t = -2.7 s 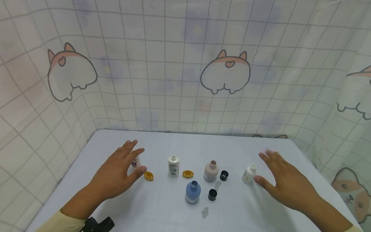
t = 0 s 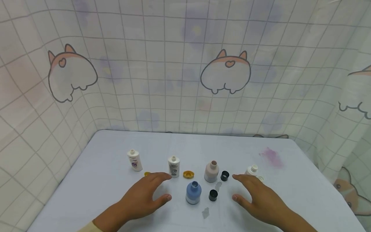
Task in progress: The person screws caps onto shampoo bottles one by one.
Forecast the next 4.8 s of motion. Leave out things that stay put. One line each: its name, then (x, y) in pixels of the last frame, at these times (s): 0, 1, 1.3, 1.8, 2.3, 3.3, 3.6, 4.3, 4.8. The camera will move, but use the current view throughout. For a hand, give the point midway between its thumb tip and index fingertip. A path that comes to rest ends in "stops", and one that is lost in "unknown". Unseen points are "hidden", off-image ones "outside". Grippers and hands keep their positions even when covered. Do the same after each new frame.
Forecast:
left hand: (172, 185) (180, 190) (182, 190) (185, 191) (187, 191) unknown
right hand: (231, 184) (224, 186) (221, 186) (218, 188) (215, 190) (213, 192) stops

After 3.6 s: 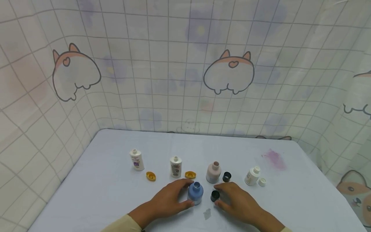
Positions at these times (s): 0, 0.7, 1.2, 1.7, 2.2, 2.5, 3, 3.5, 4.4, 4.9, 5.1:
black screw cap: (215, 196) (215, 196) (215, 195) (217, 193) (216, 192) (216, 190) (214, 191) (213, 189) stops
right hand: (213, 193) (213, 193) (213, 193) (214, 192) (213, 190) (212, 188) (212, 189) (212, 187) (209, 186) stops

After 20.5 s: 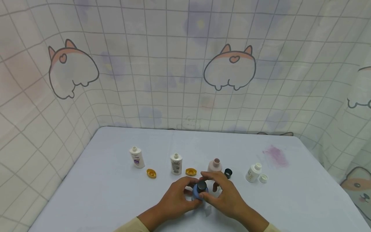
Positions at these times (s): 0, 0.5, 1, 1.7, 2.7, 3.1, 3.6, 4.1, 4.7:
blue shampoo bottle: (199, 192) (198, 191) (192, 189) stops
black screw cap: (202, 186) (200, 184) (192, 182) stops
left hand: (200, 188) (198, 188) (193, 185) (191, 185) (162, 179) (148, 174) (138, 169) (133, 164) (135, 158)
right hand: (200, 182) (204, 179) (205, 180) (205, 180) (192, 203) (172, 204) (156, 191) (148, 180) (148, 170)

